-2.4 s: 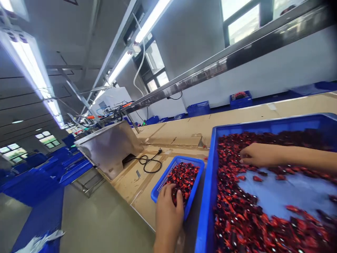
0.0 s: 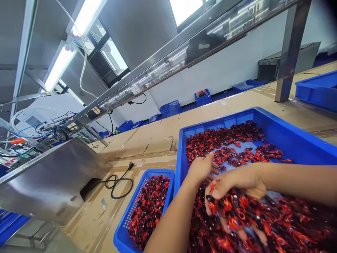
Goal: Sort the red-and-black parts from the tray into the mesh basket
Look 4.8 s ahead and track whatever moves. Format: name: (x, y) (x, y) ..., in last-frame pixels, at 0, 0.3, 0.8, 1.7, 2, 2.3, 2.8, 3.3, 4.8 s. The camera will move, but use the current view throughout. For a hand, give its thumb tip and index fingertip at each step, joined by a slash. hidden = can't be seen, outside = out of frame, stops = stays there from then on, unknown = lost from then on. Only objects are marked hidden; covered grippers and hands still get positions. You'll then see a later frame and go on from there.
handful of red-and-black parts: (236, 209) (230, 154) (232, 170) (246, 178) (248, 178) (250, 179) (251, 182) (252, 182) (253, 180)
left hand: (213, 153)/(219, 168) (215, 149)/(255, 163) (214, 153)/(250, 159) (224, 157)/(263, 168) (226, 159)/(264, 167) (227, 160)/(274, 170) (230, 155)/(269, 164) (225, 161)/(276, 172) (232, 155)/(274, 168)
right hand: (215, 199)/(213, 215) (215, 139)/(208, 143) (217, 151)/(207, 154) (229, 125)/(223, 120) (234, 126)/(219, 130) (236, 120)/(216, 130) (221, 132)/(207, 129) (231, 129)/(218, 132) (224, 122)/(219, 129)

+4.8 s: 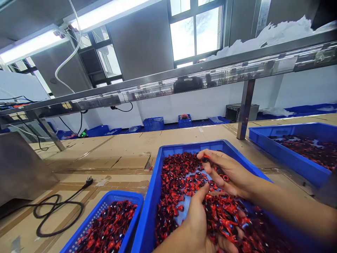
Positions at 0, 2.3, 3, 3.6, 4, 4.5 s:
handful of red-and-black parts: (222, 214) (198, 210) (204, 203) hidden hidden hidden
left hand: (206, 184)/(239, 202) (193, 181)/(200, 192) (196, 181)/(215, 193) (245, 244)/outside (219, 182)/(210, 166) (240, 207)/(226, 184)

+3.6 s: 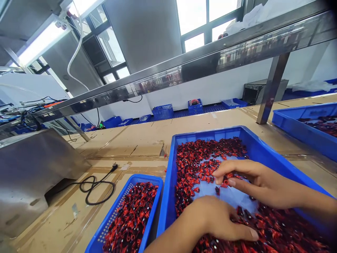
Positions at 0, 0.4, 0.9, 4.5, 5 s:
left hand: (263, 223)/(241, 229) (240, 171)/(229, 155) (265, 195)/(249, 174) unknown
right hand: (228, 182)/(216, 178) (234, 165)/(220, 146) (252, 164)/(243, 145) unknown

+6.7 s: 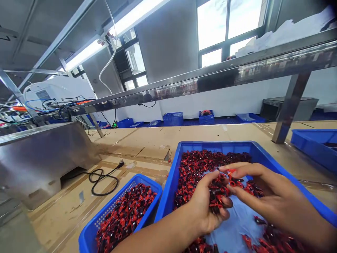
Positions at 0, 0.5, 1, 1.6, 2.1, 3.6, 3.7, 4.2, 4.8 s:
handful of red-and-black parts: (219, 192) (217, 194) (219, 195) (219, 196) (220, 203) (218, 202) (218, 197) (216, 195) (216, 195)
left hand: (216, 173)/(223, 185) (219, 172)/(227, 182) (217, 171)/(228, 180) (219, 166)/(229, 178) (226, 173)/(238, 191) (210, 162)/(230, 187) (213, 166)/(226, 185) (222, 180)/(226, 176) (219, 182)/(224, 177)
right hand: (231, 186)/(231, 177) (237, 183)/(237, 173) (247, 171)/(236, 165) (239, 165)/(247, 177) (228, 184)/(224, 177) (220, 196)/(213, 190) (223, 189)/(216, 180) (250, 159)/(249, 173) (221, 190)/(222, 186)

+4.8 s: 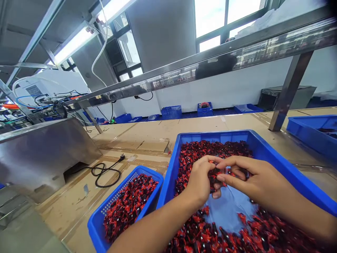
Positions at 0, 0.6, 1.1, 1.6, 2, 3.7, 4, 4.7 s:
handful of red-and-black parts: (214, 179) (212, 178) (217, 173) (219, 174) (214, 176) hidden (215, 178) (211, 180)
left hand: (217, 166)/(221, 162) (221, 158)/(221, 151) (228, 166)/(226, 150) (227, 171)/(214, 147) (223, 161)/(223, 160) unknown
right hand: (219, 174)/(220, 170) (236, 171)/(236, 165) (253, 144)/(250, 155) (225, 171)/(216, 164) (231, 162)/(224, 159) (224, 144)/(221, 152) (223, 171)/(212, 154) (240, 144)/(232, 153)

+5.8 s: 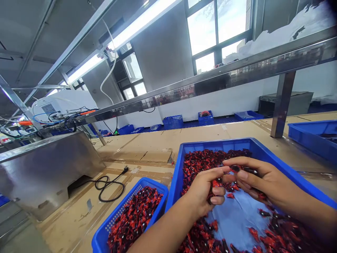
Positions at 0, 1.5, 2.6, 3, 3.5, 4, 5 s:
handful of red-and-black parts: (214, 188) (216, 197) (217, 194) (213, 197) (206, 190) (212, 198) (186, 176)
left hand: (224, 171)/(229, 171) (221, 175)/(228, 183) (211, 158)/(229, 176) (207, 159)/(242, 181) (190, 157)/(225, 160) (192, 158)/(243, 173) (181, 154)/(189, 145)

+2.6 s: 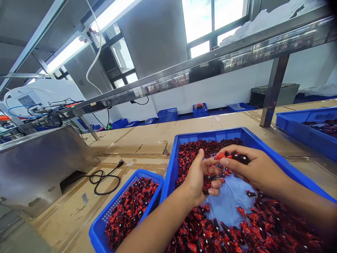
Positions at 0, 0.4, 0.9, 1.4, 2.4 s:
handful of red-and-black parts: (210, 180) (206, 183) (200, 177) (205, 184) (181, 165)
left hand: (205, 147)/(222, 163) (201, 148)/(233, 167) (184, 147)/(218, 148) (186, 147)/(235, 159) (176, 144)/(183, 135)
right hand: (219, 159)/(218, 157) (221, 152)/(219, 156) (223, 151)/(221, 153) (226, 147)/(226, 154) (226, 147)/(229, 156)

